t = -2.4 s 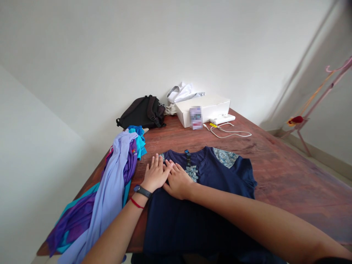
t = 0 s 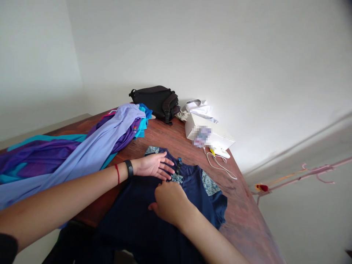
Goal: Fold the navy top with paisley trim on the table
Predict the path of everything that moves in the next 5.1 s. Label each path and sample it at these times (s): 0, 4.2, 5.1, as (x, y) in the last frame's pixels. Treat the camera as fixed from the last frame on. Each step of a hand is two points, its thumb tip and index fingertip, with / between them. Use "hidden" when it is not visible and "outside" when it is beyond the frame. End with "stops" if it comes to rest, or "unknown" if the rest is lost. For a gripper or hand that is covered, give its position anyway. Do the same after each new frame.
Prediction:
left hand: (168, 150)/(173, 163) (172, 256)/(196, 211) (173, 256)/(196, 213)
right hand: (149, 207)/(159, 197) (174, 196)/(184, 208) (174, 187)/(182, 198)

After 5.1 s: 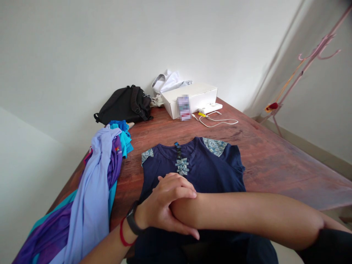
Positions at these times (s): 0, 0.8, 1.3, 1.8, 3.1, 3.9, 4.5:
navy top with paisley trim: (199, 187) (199, 187) (199, 187) (199, 187) (197, 209) stops
left hand: (200, 248)/(199, 198) (200, 251)/(193, 198) (199, 250)/(196, 198) (171, 186)/(173, 167) (245, 184)/(241, 171) (247, 182)/(245, 164) (241, 174)/(241, 172)
right hand: (178, 178)/(191, 183) (181, 179)/(189, 188) (188, 188)/(194, 192) unknown

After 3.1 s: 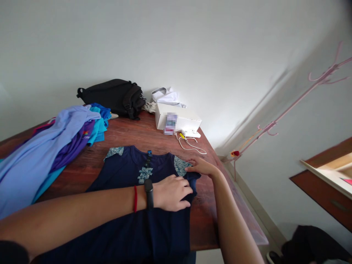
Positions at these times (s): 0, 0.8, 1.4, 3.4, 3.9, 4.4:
left hand: (190, 208)/(192, 196) (193, 207)/(198, 190) (191, 197)/(192, 196) (188, 209)/(197, 200) (188, 215)/(196, 201) (189, 220)/(198, 200)
right hand: (185, 171)/(183, 164) (183, 164)/(181, 163) (182, 160)/(180, 158) (180, 161)/(181, 163) (183, 171)/(181, 167) (182, 166)/(182, 167)

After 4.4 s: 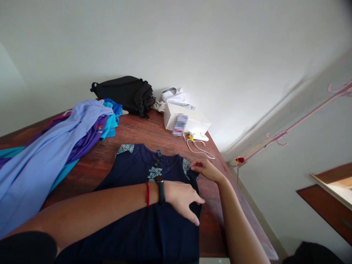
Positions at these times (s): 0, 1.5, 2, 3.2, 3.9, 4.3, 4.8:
navy top with paisley trim: (147, 222) (147, 216) (148, 216) (144, 220) (145, 224) (140, 228) (144, 198)
left hand: (200, 225)/(208, 205) (191, 168)/(190, 159) (188, 166)/(189, 157) (190, 200)/(191, 195) (197, 202)/(203, 205) (200, 220)/(213, 204) outside/(210, 223)
right hand: (191, 168)/(191, 169) (188, 164)/(187, 162) (192, 155)/(191, 156) (181, 171)/(182, 168) (179, 171)/(181, 171) (179, 170)/(181, 171) (179, 171)/(179, 168)

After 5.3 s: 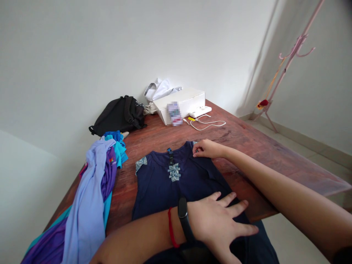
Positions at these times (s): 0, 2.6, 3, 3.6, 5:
navy top with paisley trim: (184, 194) (190, 196) (190, 196) (191, 207) (176, 234)
right hand: (194, 156)/(195, 156) (212, 152)/(217, 157) (255, 237)/(265, 245) outside/(239, 263) outside

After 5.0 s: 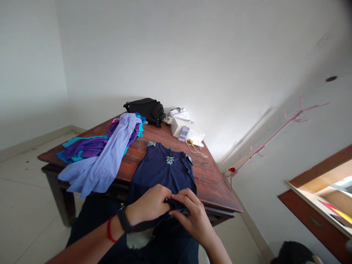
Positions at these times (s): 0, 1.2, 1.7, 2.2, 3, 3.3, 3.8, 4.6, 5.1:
navy top with paisley trim: (162, 182) (168, 178) (167, 205) (173, 188) (171, 171) stops
left hand: (172, 205)/(171, 211) (123, 188)/(129, 185) unknown
right hand: (174, 212)/(171, 198) (235, 178)/(233, 177) (252, 235)/(245, 232) (246, 226)/(242, 223) (201, 162)/(202, 166) (196, 163)/(198, 166) (197, 162)/(198, 160) (185, 191)/(188, 176) (195, 203)/(191, 190)

